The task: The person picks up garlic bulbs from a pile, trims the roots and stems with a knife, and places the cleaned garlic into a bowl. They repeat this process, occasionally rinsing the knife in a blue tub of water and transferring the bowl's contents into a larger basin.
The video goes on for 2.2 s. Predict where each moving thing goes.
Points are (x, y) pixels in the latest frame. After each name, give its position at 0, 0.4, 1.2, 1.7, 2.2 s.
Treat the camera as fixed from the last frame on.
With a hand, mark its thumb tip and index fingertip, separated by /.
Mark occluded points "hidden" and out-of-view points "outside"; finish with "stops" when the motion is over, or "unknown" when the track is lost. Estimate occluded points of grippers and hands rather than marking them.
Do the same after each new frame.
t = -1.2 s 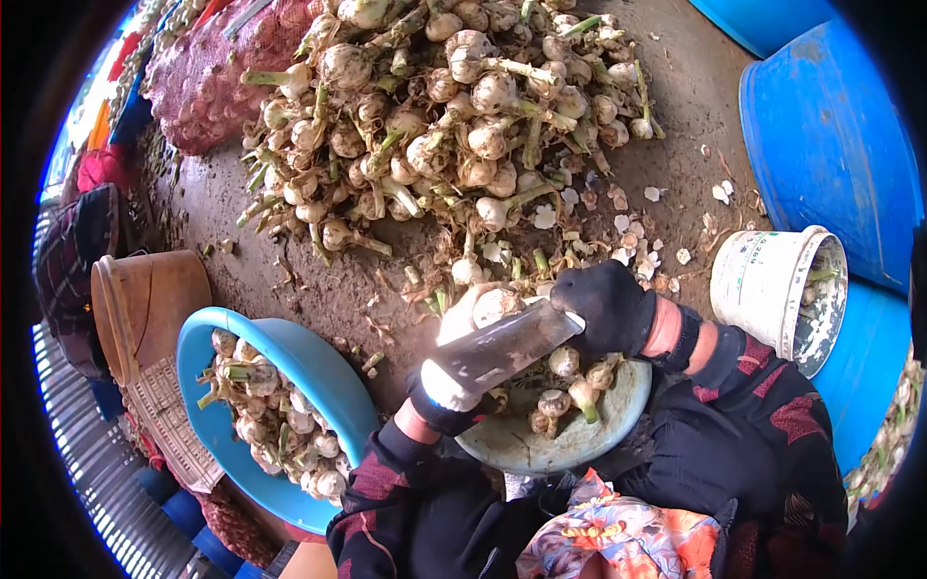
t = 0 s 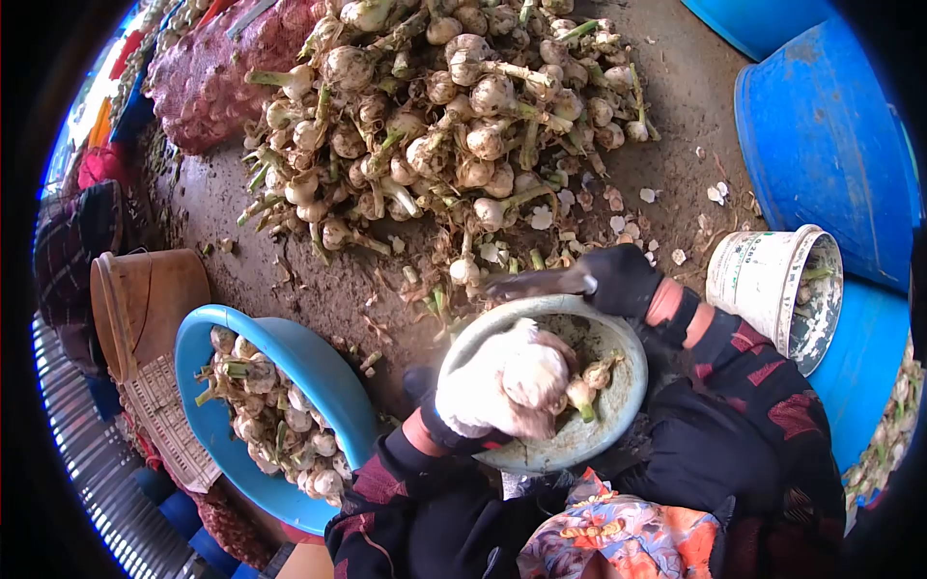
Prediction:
cleaver knife: (547, 282) (551, 234) (578, 232) (581, 226) (512, 350)
large white garlic bulb: (533, 373) (478, 281) (570, 385) stops
garlic bulb with thin stem: (463, 271) hidden hidden (467, 267) (505, 304)
left hand: (537, 409)/(555, 357) (431, 282)/(492, 261) (482, 306)/(483, 275) (484, 283)/(468, 243) (521, 337)/(516, 299)
right hand: (576, 301)/(576, 286) (545, 329)/(561, 321) (575, 305)/(583, 299) (580, 301)/(588, 296) (564, 336)/(565, 316)

